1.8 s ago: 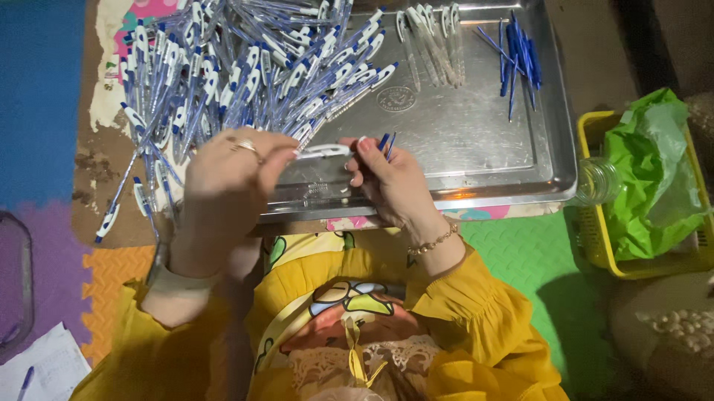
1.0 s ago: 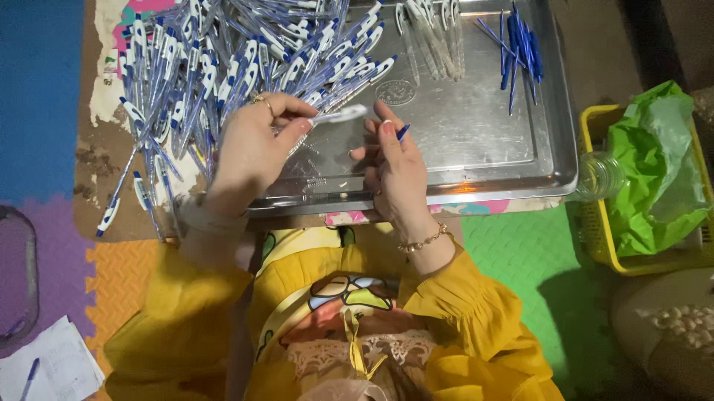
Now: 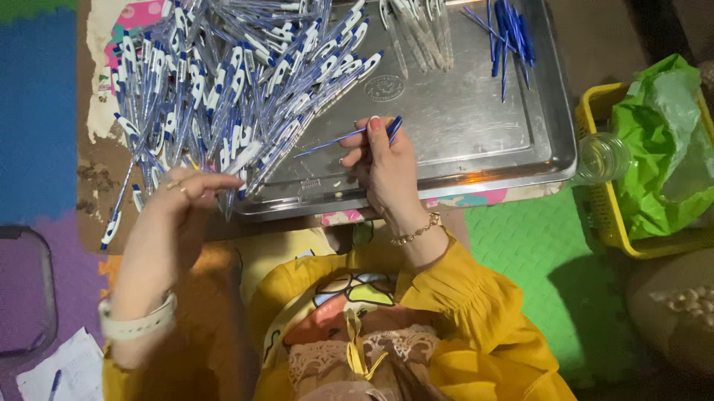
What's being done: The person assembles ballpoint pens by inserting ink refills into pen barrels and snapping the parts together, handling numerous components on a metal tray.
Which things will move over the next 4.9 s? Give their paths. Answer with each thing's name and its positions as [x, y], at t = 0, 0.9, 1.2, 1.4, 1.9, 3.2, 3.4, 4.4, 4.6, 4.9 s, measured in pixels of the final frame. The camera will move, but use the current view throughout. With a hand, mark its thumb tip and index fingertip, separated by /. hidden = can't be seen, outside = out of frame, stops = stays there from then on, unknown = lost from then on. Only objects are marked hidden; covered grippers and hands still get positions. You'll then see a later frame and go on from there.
clear pen barrel with white clip: [232, 168] [263, 185] [257, 189] [243, 194] [278, 189] [447, 17] [434, 42] stops
blue ink refill: [332, 141] [324, 186] [312, 200] [312, 200] [411, 133] hidden hidden hidden hidden hidden
blue pen plunger: [394, 127] [359, 139] [338, 148] [340, 147] [463, 86] hidden hidden hidden hidden hidden
blue pen plunger: hidden hidden hidden hidden hidden hidden hidden [326, 102] [323, 110] [323, 124]
left hand: [200, 206]/[236, 185] [255, 191]/[267, 207] [238, 194]/[247, 209] [230, 201]/[239, 210] [250, 208]/[271, 210] [290, 212]/[295, 198] [299, 147]/[305, 136] [318, 181]/[321, 149] [318, 188]/[317, 154] [312, 190]/[306, 157]
right hand: [374, 116]/[360, 127] [338, 138]/[328, 156] [317, 150]/[311, 167] [318, 148]/[313, 164] [439, 88]/[425, 102] [434, 33]/[452, 19] [391, 53]/[411, 45] [333, 160]/[331, 149] [328, 164]/[326, 152] [328, 168]/[323, 159]

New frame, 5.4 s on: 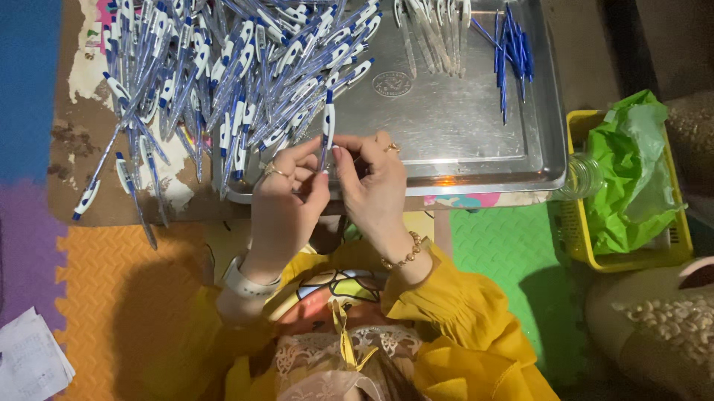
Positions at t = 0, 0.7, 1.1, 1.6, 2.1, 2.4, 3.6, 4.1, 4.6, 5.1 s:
clear pen barrel with white clip: [326, 147] [316, 162] [320, 141] [307, 133] [292, 145] [306, 152] [349, 74] hidden hidden hidden
clear pen barrel with white clip: hidden hidden hidden hidden hidden hidden hidden hidden [349, 98] [343, 139]
thin blue stick tool: [374, 130] [424, 101] [394, 124] [397, 133] [406, 129] [395, 133] hidden hidden [376, 123] [352, 142]
blue ink refill: hidden hidden hidden [347, 140] [336, 144] [353, 126] hidden hidden hidden hidden
blue pen plunger: [329, 97] [380, 115] [356, 149] [385, 136] [393, 135] [382, 135] hidden hidden hidden hidden
blue pen plunger: hidden hidden hidden hidden hidden hidden hidden hidden [381, 62] [365, 95]
left hand: [318, 178]/[316, 140] [297, 166]/[312, 178] [329, 136]/[306, 139] [307, 133]/[293, 128] [305, 157]/[296, 144] [319, 164]/[311, 163] [355, 143]/[336, 92] [291, 115]/[294, 105] [338, 114]/[347, 84] [339, 166]/[346, 140]
right hand: [338, 147]/[334, 138] [418, 87]/[383, 90] [369, 115]/[341, 124] [359, 138]/[352, 137] [365, 136]/[367, 123] [349, 126]/[351, 126] [379, 129]/[377, 131] [439, 31]/[445, 42] [379, 131]/[377, 123] [357, 148]/[358, 136]

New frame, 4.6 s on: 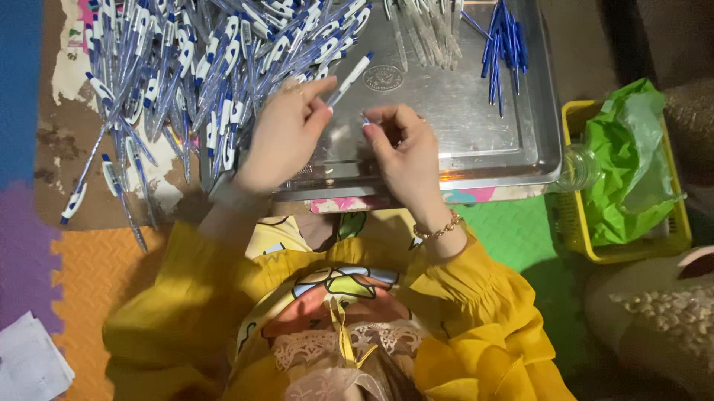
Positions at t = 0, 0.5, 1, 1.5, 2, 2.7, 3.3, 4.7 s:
clear pen barrel with white clip: [338, 94] [332, 137] [328, 146] [318, 149] [316, 150] [289, 143] [297, 125] [298, 113]
thin blue stick tool: [366, 119] [340, 140] [339, 148] hidden hidden hidden [389, 124] hidden
blue ink refill: hidden hidden hidden hidden hidden hidden [340, 132] [519, 56]
blue pen plunger: [369, 56] [353, 91] [353, 108] [344, 115] [339, 110] [377, 123] [378, 119] hidden
left hand: [327, 111]/[336, 80] [328, 164]/[335, 138] [314, 164]/[323, 138] [298, 166]/[311, 143] [305, 173]/[310, 150] [260, 155]/[277, 134] [294, 124]/[271, 118] [306, 151]/[322, 132]
right hand: [369, 127]/[367, 119] [345, 146]/[346, 134] [342, 151]/[340, 144] [336, 153]/[331, 149] [331, 155]/[328, 147] [387, 94]/[369, 99] [353, 129]/[346, 127] [498, 62]/[519, 37]

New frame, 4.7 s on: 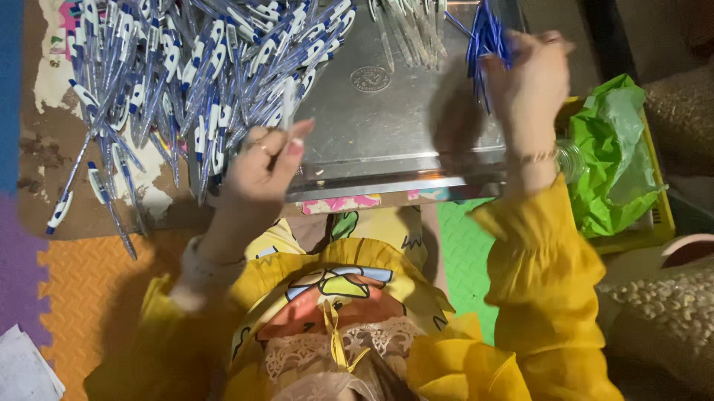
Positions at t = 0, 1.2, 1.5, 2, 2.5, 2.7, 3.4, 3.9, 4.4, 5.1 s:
clear pen barrel with white clip: hidden hidden hidden hidden [317, 120] [316, 130] [317, 139] [315, 154] [308, 152] [294, 110]
thin blue stick tool: hidden hidden hidden hidden [336, 118] [331, 132] [353, 120] [369, 112] [370, 116] [371, 121]
blue pen plunger: hidden hidden hidden hidden [340, 69] [340, 82] [340, 91] [345, 105] [350, 119] [354, 121]
left hand: [297, 151]/[312, 132] [348, 166]/[354, 150] [349, 165]/[353, 151] [323, 44]/[328, 44] [308, 164]/[316, 133] [311, 173]/[320, 144] [301, 167]/[307, 139] [294, 183]/[306, 155] [275, 173]/[301, 157] [278, 108]/[259, 99]
right hand: [484, 60]/[504, 35] [456, 24]/[454, 27] [379, 44]/[385, 27] [391, 73]/[376, 78] [344, 125]/[341, 115] [335, 137]/[333, 125] [332, 138]/[331, 129] [349, 101]/[326, 98] [378, 87]/[335, 97] [330, 127]/[317, 124]

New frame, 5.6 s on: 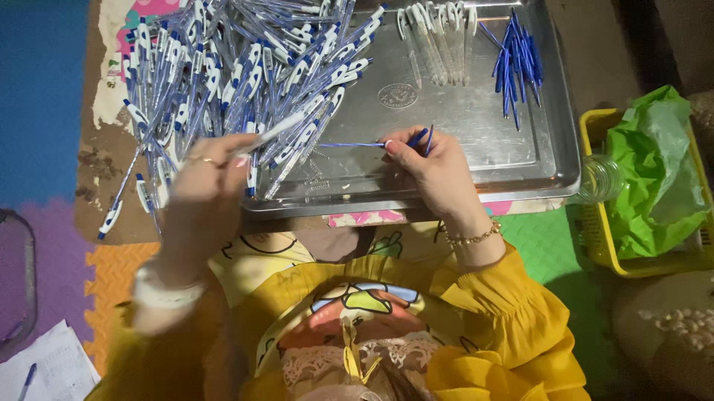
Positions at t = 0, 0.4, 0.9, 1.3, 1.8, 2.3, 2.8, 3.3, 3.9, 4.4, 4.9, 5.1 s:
clear pen barrel with white clip: [264, 138] [326, 151] [297, 160] [296, 158] [323, 159] [484, 48] [471, 54] stops
clear pen barrel with white clip: hidden hidden hidden hidden hidden hidden hidden hidden [351, 154] [340, 156] [341, 156] [334, 156]
thin blue stick tool: [428, 139] [438, 146] [411, 147] [392, 148] [391, 154] [478, 34] [490, 12] [367, 149] [375, 149] [350, 156] hidden hidden
blue ink refill: [355, 145] [359, 163] [539, 43] hidden hidden hidden hidden hidden hidden hidden hidden hidden
blue pen plunger: hidden hidden hidden hidden hidden hidden hidden hidden [370, 121] [354, 116] [348, 113] [337, 113]
left hand: [239, 164]/[253, 144] [321, 174]/[318, 169] [271, 175]/[285, 158] [297, 144]/[250, 185] [292, 165]/[297, 154] [355, 194]/[356, 168] [357, 197]/[367, 184] [316, 136]/[316, 133] [351, 169]/[348, 163] [343, 165]/[344, 156] [336, 162]/[334, 154] [329, 160]/[327, 151]
right hand: [388, 142]/[388, 143] [387, 140]/[389, 146] [529, 54]/[541, 63] [369, 152]/[361, 137] [347, 161]/[343, 148] [478, 51]/[477, 71] [484, 16]/[485, 31] [377, 161]/[361, 143] [379, 151]/[377, 145] [350, 158]/[351, 144] [347, 154]/[346, 146] [342, 156]/[339, 144]

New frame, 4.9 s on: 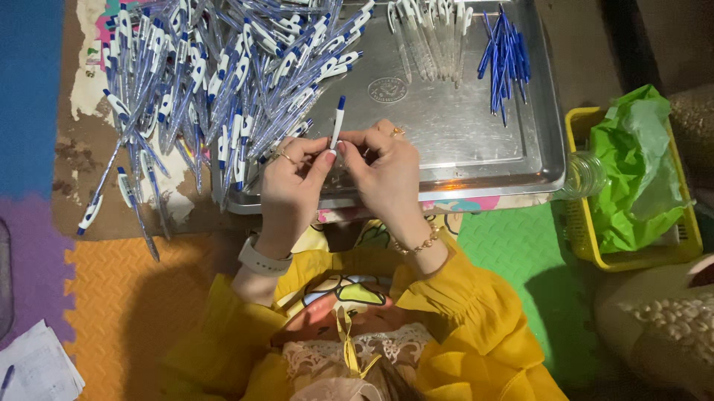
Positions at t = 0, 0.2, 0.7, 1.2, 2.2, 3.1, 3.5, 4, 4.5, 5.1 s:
clear pen barrel with white clip: [334, 147] [327, 146] [332, 152] [308, 147] [290, 150] [297, 149] [351, 121] [460, 28] hidden hidden
thin blue stick tool: hidden hidden hidden hidden [369, 144] [387, 162] [395, 170] [369, 151] [346, 133] [330, 135]
blue ink refill: hidden hidden hidden hidden [318, 156] [536, 72] [539, 88] hidden hidden hidden
blue pen plunger: [341, 102] [330, 103] [370, 119] [377, 124] [360, 147] hidden hidden hidden hidden hidden
left hand: [329, 153]/[326, 145] [322, 151]/[320, 142] [327, 159]/[328, 145] [302, 151]/[299, 143] [286, 162]/[284, 151] [293, 164]/[291, 153] [367, 136]/[378, 103] [295, 184]/[293, 158] [278, 157]/[267, 154] [294, 156]/[285, 123]
right hand: [340, 145]/[339, 136] [335, 147]/[332, 134] [361, 113]/[344, 108] [381, 107]/[356, 113] [339, 155]/[336, 148] [529, 81]/[533, 87] [366, 172]/[363, 151] [450, 49]/[459, 45] [350, 143]/[348, 145] [340, 149]/[323, 124]

